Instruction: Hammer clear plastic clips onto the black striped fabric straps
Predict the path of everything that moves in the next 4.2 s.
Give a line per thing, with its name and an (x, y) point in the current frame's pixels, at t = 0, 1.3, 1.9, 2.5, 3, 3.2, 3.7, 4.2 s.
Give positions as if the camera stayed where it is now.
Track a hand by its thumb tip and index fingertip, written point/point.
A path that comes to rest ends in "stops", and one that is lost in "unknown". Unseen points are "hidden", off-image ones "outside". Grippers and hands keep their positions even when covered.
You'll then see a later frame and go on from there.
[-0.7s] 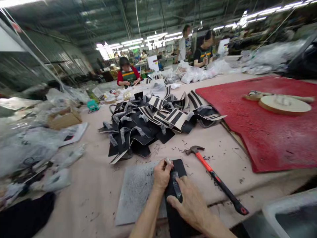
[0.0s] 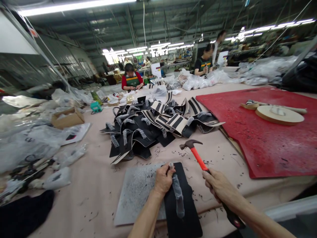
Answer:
small white-wrapped punch tool: (171, 167) (172, 167) (166, 165) (161, 163) (149, 164) (156, 159) (166, 165) (166, 162)
black striped fabric panel with wrapped handle: (180, 200) (180, 194) (144, 166) hidden hidden hidden hidden hidden
black striped fabric panel with wrapped handle: (177, 123) (177, 123) (177, 123) (168, 142) (187, 175) (185, 192) (176, 201) (177, 196)
left hand: (172, 169)/(175, 168) (174, 170)/(176, 170) (162, 163)/(166, 166) (166, 162)/(166, 166) (152, 162)/(152, 163) (159, 159)/(158, 158) (169, 165)/(168, 164) (170, 160)/(168, 160)
right hand: (203, 170)/(206, 179) (175, 196)/(174, 184) (157, 164)/(154, 158) (180, 143)/(181, 140) (181, 182)/(176, 184) (176, 213)/(175, 225) (173, 205)/(172, 188) (174, 185)/(174, 183)

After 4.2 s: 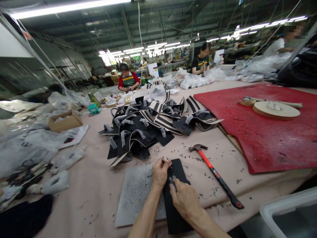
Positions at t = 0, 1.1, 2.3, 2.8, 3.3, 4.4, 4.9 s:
small white-wrapped punch tool: (166, 161) (169, 163) (170, 163) (170, 164) (146, 151) (169, 163) (170, 163)
black striped fabric panel with wrapped handle: (177, 195) (179, 194) (179, 194) (179, 195) (182, 185) (180, 195) (181, 197)
left hand: (169, 159)/(168, 159) (171, 164)/(172, 162) (172, 166)/(175, 167) (173, 166)/(174, 166) (152, 152)/(150, 152) (172, 163)/(172, 162) (173, 164)/(173, 163)
right hand: (174, 184)/(174, 182) (207, 171)/(210, 167) (203, 173)/(208, 177) (189, 195)/(172, 186) (186, 172)/(184, 168) (176, 180)/(175, 174) (178, 181)/(175, 180)

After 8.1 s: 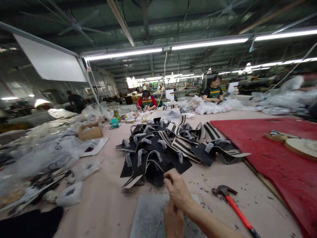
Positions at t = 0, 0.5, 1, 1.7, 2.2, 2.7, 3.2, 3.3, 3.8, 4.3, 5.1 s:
red and black claw hammer: (242, 218) (242, 218) (242, 218) (242, 218) (242, 218) (242, 218) (255, 235) outside (246, 226) (249, 226) (252, 233)
small white-wrapped punch tool: hidden hidden (178, 197) (175, 191) (187, 195) (189, 196) (191, 198) (192, 199) (193, 202) (193, 200) (174, 186)
black striped fabric panel with wrapped handle: (205, 153) (205, 153) (209, 157) outside outside outside outside outside outside outside outside
right hand: (168, 179)/(166, 178) (206, 145)/(210, 144) (210, 150)/(214, 147) outside/(194, 218) (197, 236)/(195, 235) outside/(194, 235) (252, 233)/(254, 234) (250, 235)/outside (234, 218)/(241, 228) (241, 227)/(247, 237) (209, 232)/(199, 225)

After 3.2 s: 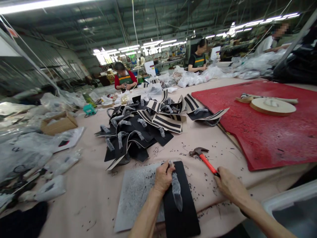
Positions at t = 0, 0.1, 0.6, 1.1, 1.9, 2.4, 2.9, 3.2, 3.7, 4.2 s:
red and black claw hammer: (217, 176) (217, 179) (209, 175) (213, 173) (215, 176) (215, 176) (215, 176) (215, 176) (215, 176) (209, 172)
small white-wrapped punch tool: (170, 164) (171, 164) (172, 166) (172, 165) (154, 158) (160, 164) (166, 166) (167, 167) (170, 170) (170, 168)
left hand: (172, 167)/(175, 166) (172, 166)/(175, 167) (172, 168)/(175, 169) (172, 168)/(175, 170) (158, 157)/(158, 158) (164, 166)/(164, 166) (169, 167)/(169, 166) (170, 168)/(170, 167) (171, 173)/(174, 171) (171, 173)/(174, 172)
right hand: (215, 175)/(217, 175) (214, 177)/(216, 178) (201, 171)/(205, 177) (206, 175)/(211, 180) (183, 185)/(176, 182) (179, 184)/(181, 177) (173, 188)/(173, 189) (173, 188)/(173, 191) (209, 178)/(209, 174) (201, 173)/(204, 180)

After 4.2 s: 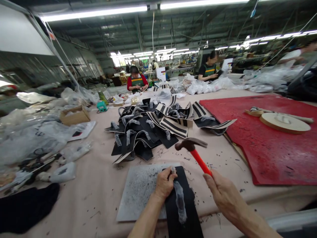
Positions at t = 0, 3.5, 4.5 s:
red and black claw hammer: (212, 178) (217, 168) (217, 168)
small white-wrapped punch tool: (173, 171) hidden (156, 173)
black striped fabric panel with wrapped handle: (222, 126) (222, 126) (193, 162)
right hand: (204, 178)/(207, 186) (208, 133)/(209, 132) (194, 149)/(188, 153)

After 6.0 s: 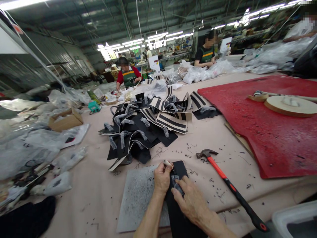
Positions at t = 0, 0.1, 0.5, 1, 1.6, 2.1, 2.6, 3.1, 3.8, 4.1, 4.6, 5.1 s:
red and black claw hammer: (226, 181) (226, 181) (225, 179) (223, 179) (212, 184) (223, 181) (223, 181) (223, 181) (223, 181) (223, 181) (226, 185) (211, 183)
small white-wrapped punch tool: (167, 163) (168, 163) (171, 166) (172, 166) (173, 168) (173, 166) (142, 158) (163, 167) (168, 167) (169, 168) (173, 171) (174, 171)
black striped fabric panel with wrapped handle: (181, 198) (181, 198) (184, 201) (184, 201) (184, 201) (184, 201) (179, 202) (186, 203) (183, 204) (184, 204) (186, 207) (186, 207)
left hand: (171, 164)/(171, 164) (171, 165)/(172, 164) (173, 168)/(175, 165) (174, 169)/(177, 168) (174, 170)/(177, 171) (174, 170)/(177, 172) (147, 157)/(147, 157) (169, 168)/(168, 168) (172, 169)/(171, 166) (172, 170)/(173, 167) (174, 173)/(178, 173) (174, 174)/(177, 174)
right hand: (175, 188)/(175, 182) (174, 188)/(174, 182) (217, 177)/(219, 172) (213, 170)/(214, 179) (202, 178)/(207, 183) (205, 181)/(197, 167) (192, 181)/(187, 179) (180, 185)/(181, 180) (179, 188)/(177, 185) (178, 190)/(177, 184) (223, 182)/(223, 184) (203, 178)/(207, 184)

